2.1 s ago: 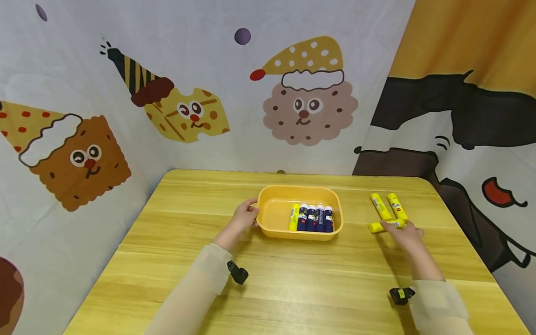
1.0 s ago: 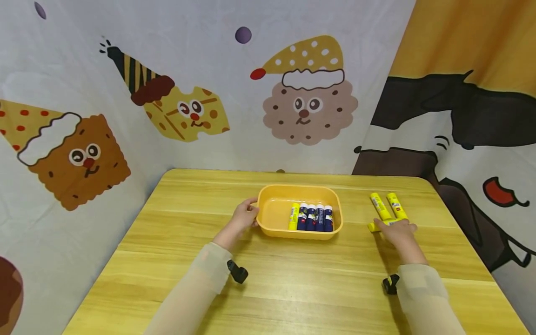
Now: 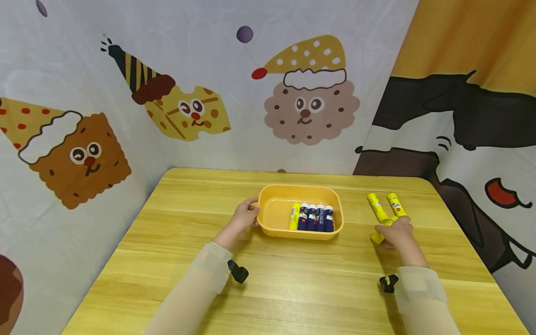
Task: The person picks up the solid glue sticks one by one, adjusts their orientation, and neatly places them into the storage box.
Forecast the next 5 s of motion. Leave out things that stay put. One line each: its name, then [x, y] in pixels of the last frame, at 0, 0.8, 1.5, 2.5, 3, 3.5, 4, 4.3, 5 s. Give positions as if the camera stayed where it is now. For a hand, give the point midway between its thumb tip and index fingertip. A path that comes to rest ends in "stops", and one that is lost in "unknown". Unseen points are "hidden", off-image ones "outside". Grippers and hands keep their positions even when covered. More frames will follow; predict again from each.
yellow glue stick: [384, 230] [376, 201] [346, 197] [316, 203] [299, 202] [291, 203] [283, 207] [282, 209] [283, 213]
right hand: [394, 226] [381, 196] [346, 195] [313, 199] [296, 199] [288, 198] [283, 203] [283, 204] [280, 208]

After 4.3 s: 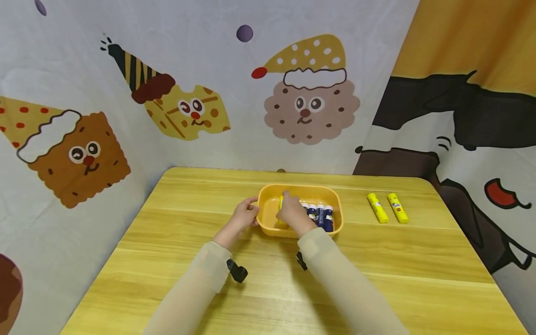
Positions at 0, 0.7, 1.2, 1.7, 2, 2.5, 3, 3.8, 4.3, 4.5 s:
right hand: [282, 204] [279, 208] [285, 201] [298, 190] [309, 185] [327, 183] [349, 187] [368, 196] [375, 200] [376, 202]

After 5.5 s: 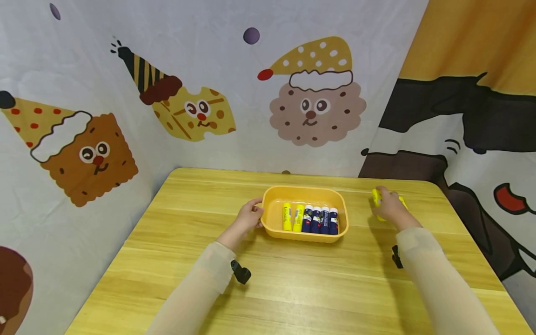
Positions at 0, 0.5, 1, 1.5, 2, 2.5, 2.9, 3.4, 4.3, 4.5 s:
yellow glue stick: [379, 204] [367, 199] [353, 194] [339, 197] [322, 202] [304, 206] [290, 209] [280, 210] hidden hidden
right hand: [378, 198] [366, 193] [353, 189] [339, 190] [322, 195] [305, 199] [291, 202] [280, 204] [278, 207] [278, 208]

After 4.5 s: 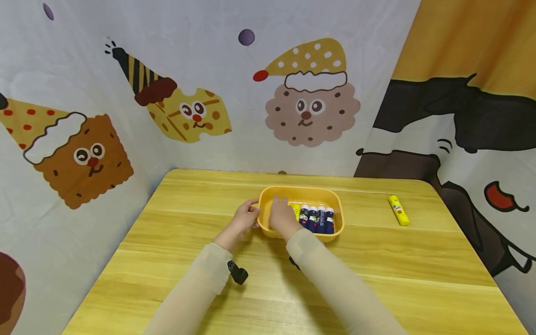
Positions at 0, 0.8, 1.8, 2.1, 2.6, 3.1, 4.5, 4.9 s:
right hand: [275, 208] [273, 215] [297, 189] [308, 186] [341, 185] [368, 186] [395, 201] [396, 202]

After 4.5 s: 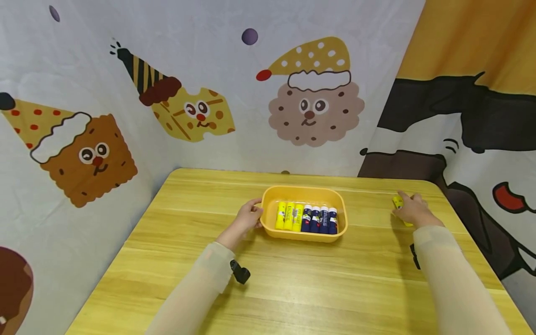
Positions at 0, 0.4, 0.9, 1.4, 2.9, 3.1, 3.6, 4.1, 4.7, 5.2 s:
yellow glue stick: [402, 210] [400, 209] [401, 205] [384, 197] [327, 197] [320, 199] [302, 203] [285, 209] [274, 210] [271, 208]
right hand: [399, 201] [401, 203] [401, 198] [387, 189] [328, 189] [320, 191] [301, 195] [285, 200] [274, 204] [272, 204]

